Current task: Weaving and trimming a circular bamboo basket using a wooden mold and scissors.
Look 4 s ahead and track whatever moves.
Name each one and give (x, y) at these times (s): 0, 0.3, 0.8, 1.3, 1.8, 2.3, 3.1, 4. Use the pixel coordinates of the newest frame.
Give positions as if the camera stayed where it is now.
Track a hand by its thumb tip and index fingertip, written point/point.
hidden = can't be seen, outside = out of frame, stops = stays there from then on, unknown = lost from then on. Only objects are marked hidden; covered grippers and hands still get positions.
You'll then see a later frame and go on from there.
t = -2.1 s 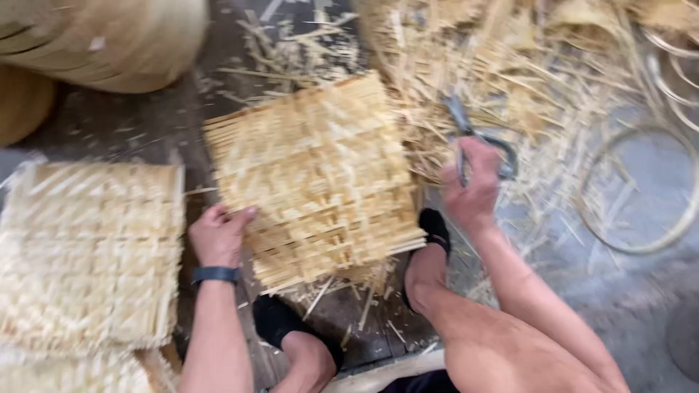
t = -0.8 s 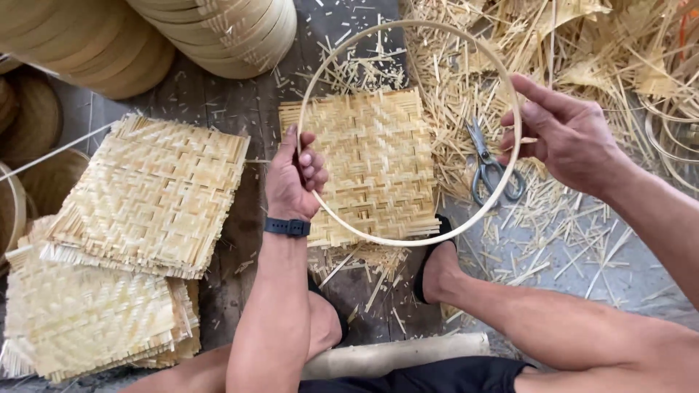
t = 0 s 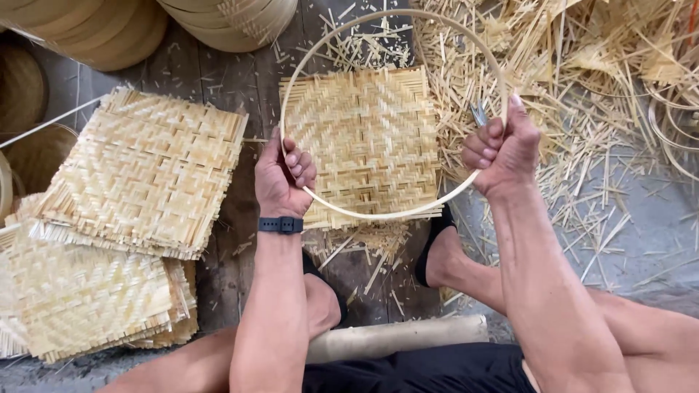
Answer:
bamboo hoop: (394, 114) (387, 113) (353, 147) (352, 146) (358, 156) (362, 158) (365, 153) (371, 145)
left hand: (272, 127)/(287, 143) (275, 135)/(292, 140) (286, 164)/(278, 148) (288, 168)/(283, 164) (295, 171)/(289, 167) (295, 169)/(291, 167) (356, 81)/(354, 79) (345, 80)/(341, 82)
right hand: (520, 94)/(502, 132) (506, 92)/(489, 125) (418, 138)/(423, 130) (420, 140)/(424, 138) (425, 145)/(427, 144) (435, 147)/(436, 145) (364, 161)/(356, 159) (421, 84)/(416, 108)

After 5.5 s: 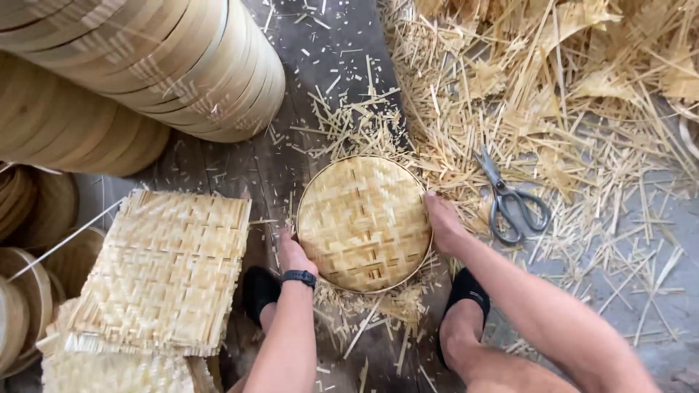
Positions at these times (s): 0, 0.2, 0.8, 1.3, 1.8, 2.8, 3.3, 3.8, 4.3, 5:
metal scissors: (507, 199) (507, 199) (507, 199) (492, 210) (446, 200) (463, 206) (462, 203) (463, 201) (462, 195) (439, 183)
woven bamboo mat: (364, 224) (362, 209) (390, 229) (382, 232) (379, 231) (378, 238) (380, 234) (377, 227) stops
bamboo hoop: (364, 224) (363, 209) (390, 229) (381, 232) (379, 231) (378, 238) (380, 234) (377, 227) stops
round wooden mold: hidden hidden (390, 229) (381, 231) (379, 231) (378, 238) (380, 234) (377, 227) stops
left hand: (279, 230)/(293, 226) (266, 232)/(289, 221) (326, 197)/(311, 204) (417, 217)/(364, 193) (420, 223)/(371, 193) (406, 264)/(406, 208) (419, 258)/(393, 211) (422, 253)/(388, 212) (411, 272)/(399, 218) (385, 283)/(397, 231)
right hand: (429, 193)/(418, 201) (449, 179)/(422, 185) (488, 205)/(496, 198) (480, 241)/(489, 230) (465, 215)/(474, 200) (477, 210)/(482, 206) (478, 213)/(485, 203) (474, 208)/(485, 203) (461, 203)/(486, 195) (463, 203)/(471, 193)

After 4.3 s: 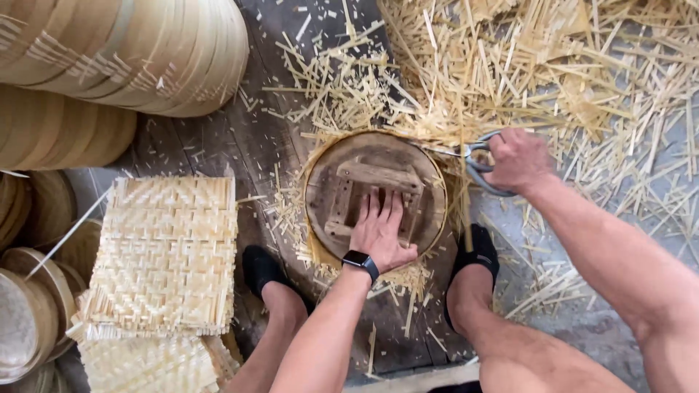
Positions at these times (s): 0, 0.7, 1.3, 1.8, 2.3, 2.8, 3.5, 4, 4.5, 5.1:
metal scissors: (467, 156) (438, 146) (453, 162) (470, 162) (462, 159) (460, 160) (432, 155) (448, 152) (467, 147) (465, 142)
bamboo hoop: (376, 201) (374, 203) (370, 211) (374, 213) (370, 207) (370, 209) (374, 211) (373, 215) stops
round wooden mold: (376, 201) (375, 203) (371, 211) (374, 213) (369, 207) (370, 209) (373, 211) (372, 215) stops
left hand: (413, 251)/(395, 193) (387, 264)/(395, 206) (413, 219)/(365, 177) (406, 238)/(384, 180) (400, 243)/(379, 187) (416, 216)/(362, 188) (417, 238)/(375, 188) (408, 257)/(383, 196) (399, 269)/(388, 205) (376, 279)/(391, 218)
right hand: (469, 164)/(499, 149) (471, 163)/(480, 149) (477, 165)/(481, 154) (484, 164)/(498, 165) (485, 169)/(495, 159) (477, 165)/(488, 155) (441, 165)/(461, 143) (451, 167)/(476, 136) (470, 161)/(498, 143) (465, 159)/(497, 144)

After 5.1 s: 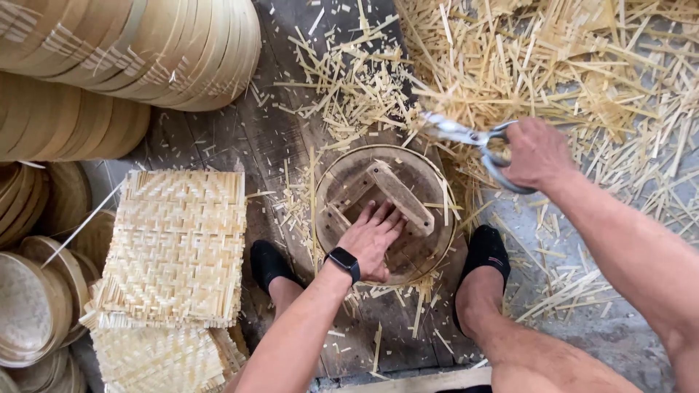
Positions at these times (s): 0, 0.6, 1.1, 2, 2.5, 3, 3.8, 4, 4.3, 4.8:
metal scissors: (483, 142) (520, 169) (559, 61) (551, 154) stops
bamboo hoop: (384, 215) (388, 215) (388, 215) (388, 215) (390, 209) (386, 219) (392, 202) (393, 193) (396, 201) (390, 190)
round wooden mold: (384, 215) (389, 210) (389, 210) (389, 210) (389, 210) (389, 210) (389, 210) (389, 210) (390, 208) (410, 206)
left hand: (383, 277)/(401, 217) (376, 278)/(407, 227) (378, 275)/(402, 227) (431, 154)/(422, 149) (338, 165)/(329, 173) (329, 186)/(322, 181) (368, 269)/(363, 270) (370, 266)/(363, 269) (350, 253)/(343, 252) (364, 261)/(335, 221)
right hand: (482, 160)/(517, 145) (513, 187)/(536, 192) (544, 71)/(591, 77) (457, 205)/(463, 207) (523, 153)/(516, 159) (455, 226)/(463, 219) (454, 238)/(457, 232) (455, 229)/(463, 229) (468, 220)/(479, 203) (447, 182)/(410, 162)

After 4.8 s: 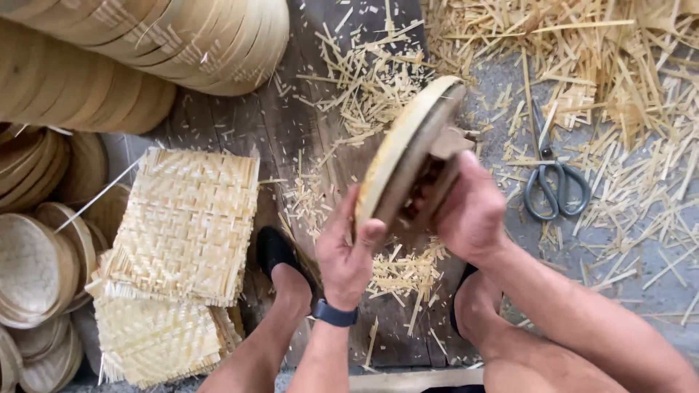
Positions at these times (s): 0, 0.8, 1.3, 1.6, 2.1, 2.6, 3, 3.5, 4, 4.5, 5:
woven bamboo mat: (402, 155) (354, 174) (400, 168) (397, 164) outside hidden hidden hidden hidden hidden hidden
bamboo hoop: (406, 159) (352, 174) (399, 168) (397, 164) outside hidden hidden hidden hidden hidden hidden
round wooden mold: (426, 169) (449, 197) (395, 204) (361, 209) stops
woven bamboo mat: (183, 224) (183, 224) (183, 224) (183, 224) (183, 224) (183, 224) (183, 224) (184, 221) (293, 189) (395, 196) (398, 191)
left hand: (377, 217)/(351, 184) (260, 148)/(278, 173) (480, 218)/(451, 179) (422, 247)/(433, 219) (274, 151)/(277, 113) (231, 160)/(202, 113) (250, 186)/(199, 139) (242, 235)/(231, 225) (313, 259)/(316, 231) (343, 213)/(300, 201) (340, 205)/(323, 207)
right hand: (462, 153)/(426, 139) (497, 189)/(444, 193) (480, 232)/(479, 235) (477, 231)/(477, 235) (476, 225)/(476, 226) (472, 222)/(473, 219) (472, 228)/(474, 226) (472, 235)/(473, 233) (492, 207)/(469, 210) (468, 192)/(472, 187) (411, 229)/(408, 191)

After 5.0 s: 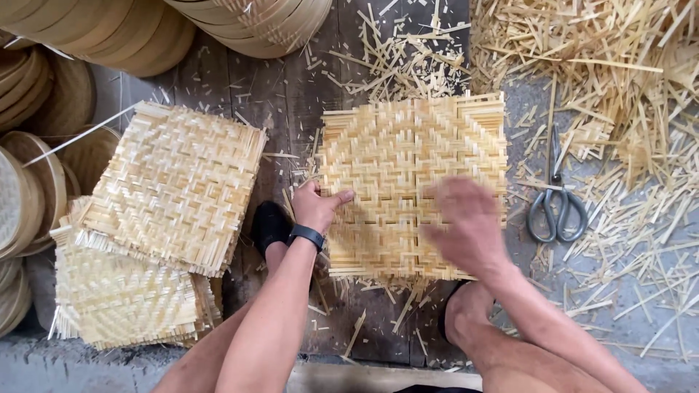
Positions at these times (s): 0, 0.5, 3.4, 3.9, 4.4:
woven bamboo mat: (415, 188) (452, 205) (420, 175) stops
left hand: (352, 193)/(332, 193) (442, 270)/(441, 267) (431, 231)/(433, 176) (433, 218)/(433, 169) (435, 224)/(438, 176)
right hand: (426, 227)/(431, 189) (414, 227)/(417, 193) outside unknown

